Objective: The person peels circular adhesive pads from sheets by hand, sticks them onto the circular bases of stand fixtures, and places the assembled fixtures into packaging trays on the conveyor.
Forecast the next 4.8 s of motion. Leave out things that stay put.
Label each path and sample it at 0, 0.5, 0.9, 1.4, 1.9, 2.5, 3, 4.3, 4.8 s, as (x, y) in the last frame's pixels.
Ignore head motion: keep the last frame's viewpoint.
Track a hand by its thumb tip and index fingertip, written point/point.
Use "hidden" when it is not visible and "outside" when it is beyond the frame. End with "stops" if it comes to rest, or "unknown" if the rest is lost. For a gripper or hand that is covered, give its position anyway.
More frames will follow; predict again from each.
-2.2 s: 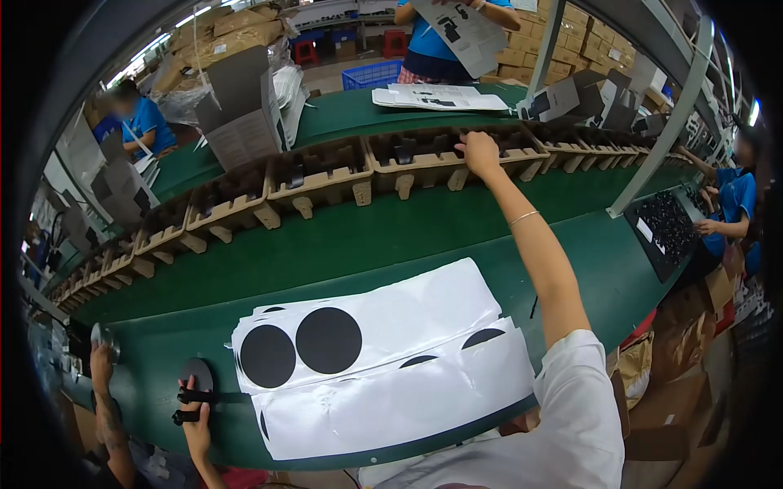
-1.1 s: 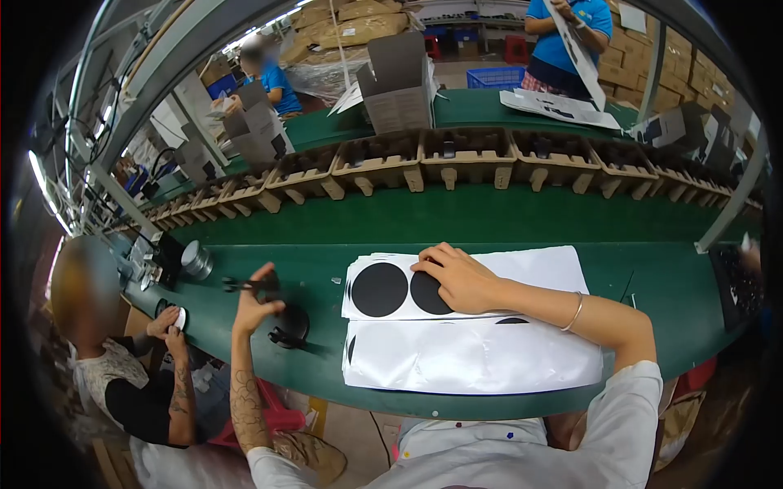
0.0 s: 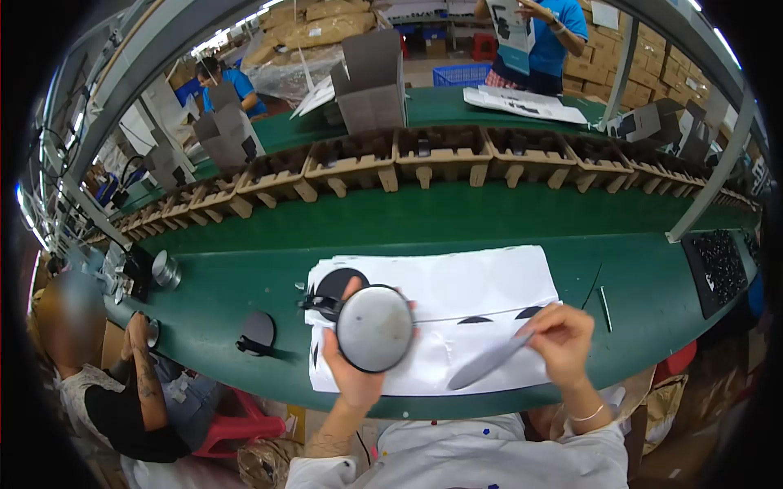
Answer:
black stand with round base: (372, 328) (400, 357) (387, 358) (367, 358) (381, 343) (480, 142) (488, 135) hidden hidden
black round adhesive pad: (489, 361) (422, 361) (412, 363) (398, 364) (401, 346) (484, 141) (492, 134) hidden hidden
empty white backing sheet: (440, 358) (440, 358) (440, 358) (440, 358) (440, 358) (440, 358) (440, 358) (460, 369) hidden
left hand: (321, 324)/(354, 283) (343, 350)/(378, 307) (340, 358)/(375, 307) (360, 378)/(363, 312) (346, 339)/(380, 300) (390, 413)/(415, 327) (462, 375)/(496, 318) (468, 457)/(502, 427) (470, 475)/(502, 448)
right hand: (520, 339)/(528, 332) (454, 367)/(459, 362) (442, 371)/(449, 368) (419, 364)/(428, 365) (376, 403)/(362, 349) (491, 133)/(494, 116) (488, 133)/(496, 129) (540, 374)/(528, 358) (618, 378)/(622, 369)

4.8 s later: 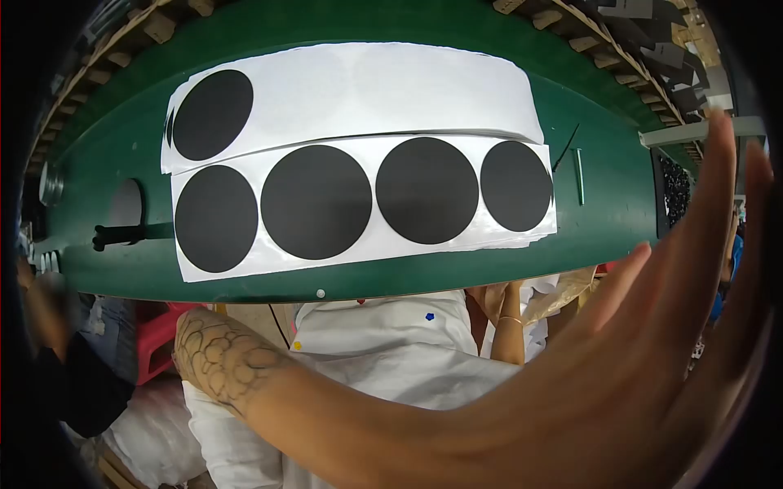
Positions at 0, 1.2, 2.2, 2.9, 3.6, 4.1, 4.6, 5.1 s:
black stand with round base: (125, 215) (125, 215) (125, 215) (125, 215) (125, 215) (125, 215) (125, 215) (168, 227)
black round adhesive pad: (515, 185) (515, 185) (515, 185) (515, 185) (509, 187) (573, 190) (601, 202) (314, 258)
left hand: (629, 434)/(673, 388) (613, 431)/(631, 387) (652, 441)/(677, 395) (577, 414)/(638, 364) (333, 376)/(378, 280) (338, 286)/(304, 213) (139, 231)/(129, 222) (93, 334)/(86, 301)
right hand: (602, 262)/(605, 253) (607, 272)/(609, 266) (538, 185)/(526, 163) (548, 182)/(536, 158) (538, 177)/(521, 149) (593, 185)/(598, 182) (634, 228)/(630, 219) (403, 287)/(438, 277)

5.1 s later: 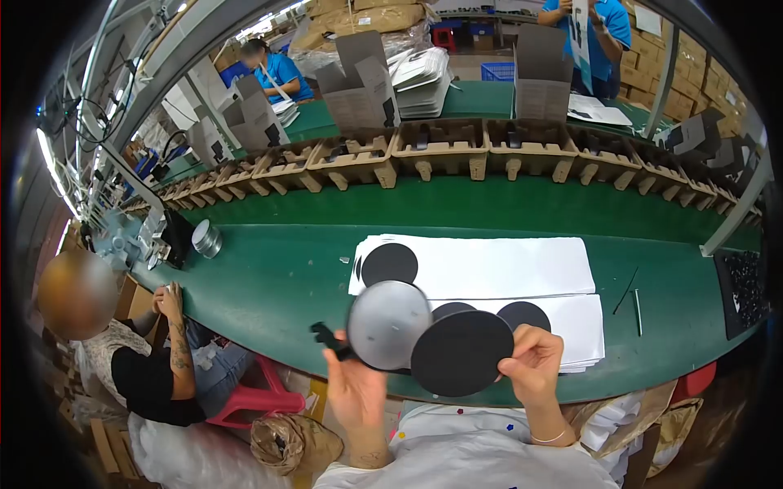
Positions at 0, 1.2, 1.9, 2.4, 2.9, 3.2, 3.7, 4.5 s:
black stand with round base: (385, 325) (428, 343) (404, 343) (415, 349) (412, 352) (395, 336) (408, 291) hidden
black round adhesive pad: (461, 353) (441, 345) (419, 342) (430, 347) (425, 351) (403, 336) (414, 289) hidden
left hand: (321, 354)/(338, 337) (357, 353)/(376, 343) (346, 368)/(363, 354) (363, 387)/(378, 367) (363, 382)/(375, 366) (329, 345)/(350, 335) (324, 311)/(389, 302) (248, 314)/(231, 281)
right hand: (498, 362)/(512, 359) (470, 359)/(482, 359) (443, 345)/(454, 346) (399, 366)/(430, 304) (430, 324)/(431, 324) (457, 308)/(430, 300) (433, 327)/(414, 306) (554, 127)/(569, 128)

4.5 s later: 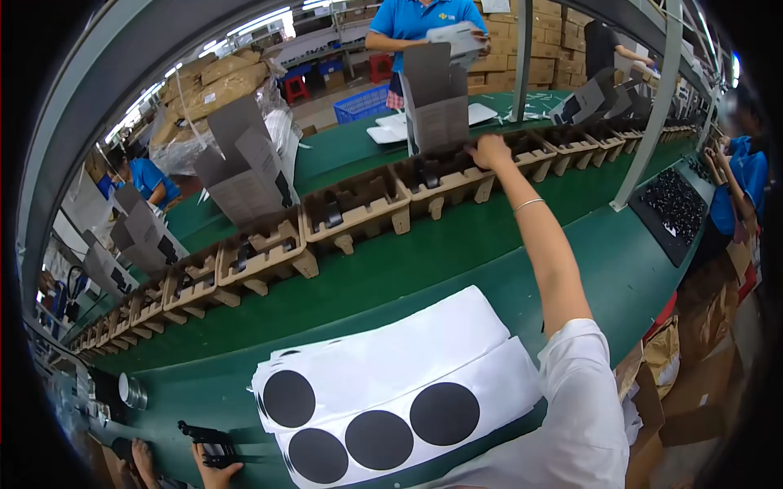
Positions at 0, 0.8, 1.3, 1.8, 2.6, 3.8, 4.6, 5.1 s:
black stand with round base: (214, 449) outside (276, 485) outside outside outside (275, 284) hidden
black round adhesive pad: (444, 413) (444, 413) (444, 413) (443, 415) (386, 461) (336, 465) (352, 222) hidden
left hand: (236, 465)/(198, 437) outside/(236, 475) outside/(267, 449) outside/(261, 448) outside/(286, 467) outside/(249, 463) outside/(229, 445) (207, 467)/(174, 439)
right hand: (466, 149)/(478, 144) (424, 435)/(392, 428) (421, 438)/(380, 421) (417, 444)/(399, 434) outside outside (327, 266)/(327, 239) (395, 169)/(400, 163)

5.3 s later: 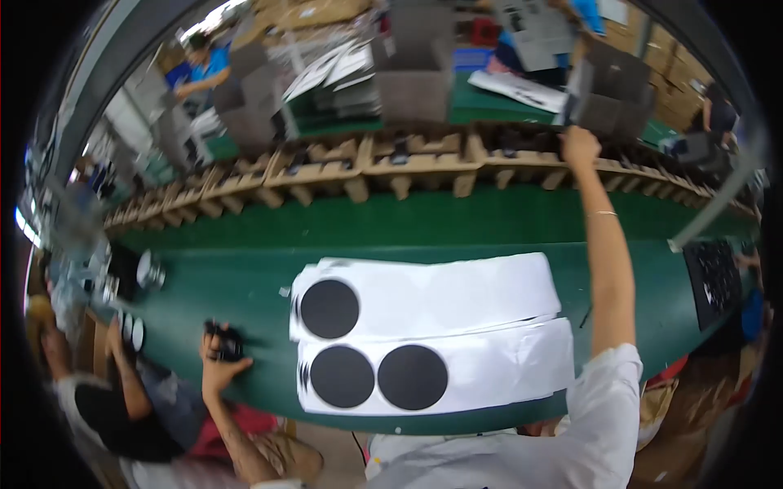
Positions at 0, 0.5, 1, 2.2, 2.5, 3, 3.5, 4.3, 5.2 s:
black stand with round base: (224, 344) (200, 355) (231, 364) (238, 343) (201, 356) (276, 400) (274, 400) (246, 405) (226, 389)
black round adhesive pad: (341, 375) (341, 375) (341, 375) (362, 369) (453, 346) (358, 396) (356, 396) (331, 395) (282, 382)
left hand: (247, 364)/(224, 326) (200, 363)/(187, 339) (273, 360)/(233, 335) (279, 353)/(246, 324) (239, 351)/(207, 325) (232, 392)/(273, 351) (233, 388)/(270, 351) (229, 417)/(250, 362) (205, 398)/(217, 349)
right hand: (561, 136)/(572, 138) (499, 153)/(505, 130) (323, 369)/(302, 356) (361, 378)/(356, 378) (452, 374)/(458, 369) (361, 419)/(370, 413) (350, 417)/(358, 411) (325, 414)/(335, 411) (275, 417)/(271, 404)

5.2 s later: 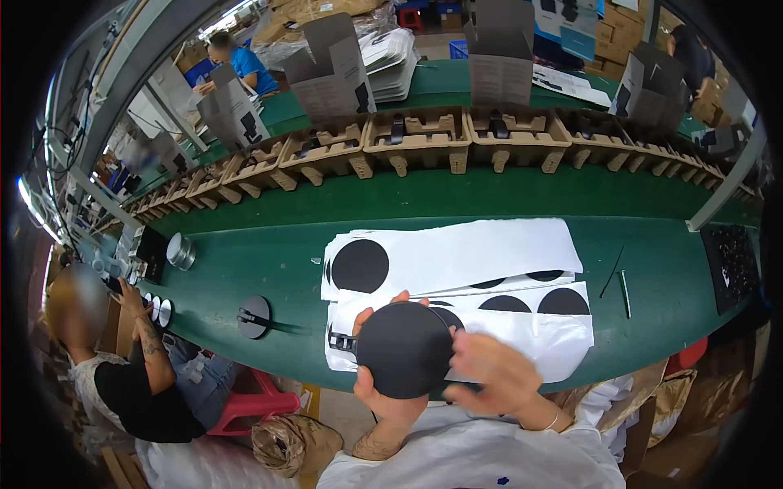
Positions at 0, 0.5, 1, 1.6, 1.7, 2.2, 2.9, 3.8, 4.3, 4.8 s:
black stand with round base: (403, 348) (423, 330) (531, 112) hidden hidden hidden hidden hidden hidden hidden
black stand with round base: (253, 317) (253, 317) (247, 313) (243, 311) (244, 311) (228, 313) (285, 331) (258, 338) (248, 338) (235, 336)
black round adhesive pad: (405, 350) (435, 328) (536, 111) hidden hidden hidden hidden hidden hidden hidden
black round adhesive pad: (448, 322) (448, 322) (448, 322) (448, 322) (448, 322) (448, 322) (341, 335) (284, 341) (255, 340) (242, 337)
left hand: (358, 369)/(367, 307) (409, 394)/(410, 306) (282, 326)/(227, 303) (255, 332)/(236, 296) (258, 328)/(242, 293) (244, 326)/(228, 300) (277, 362)/(285, 306) (239, 353)/(264, 298) (234, 354)/(262, 297) (229, 360)/(252, 304)
right hand: (447, 375)/(458, 354) (468, 344)/(472, 318) (548, 113)/(554, 99) (546, 140)/(558, 142) (546, 141)/(560, 140) (387, 339)/(365, 330) (371, 334)/(347, 323) (334, 340)/(337, 333) (331, 339)/(332, 333) (316, 339)/(317, 332)

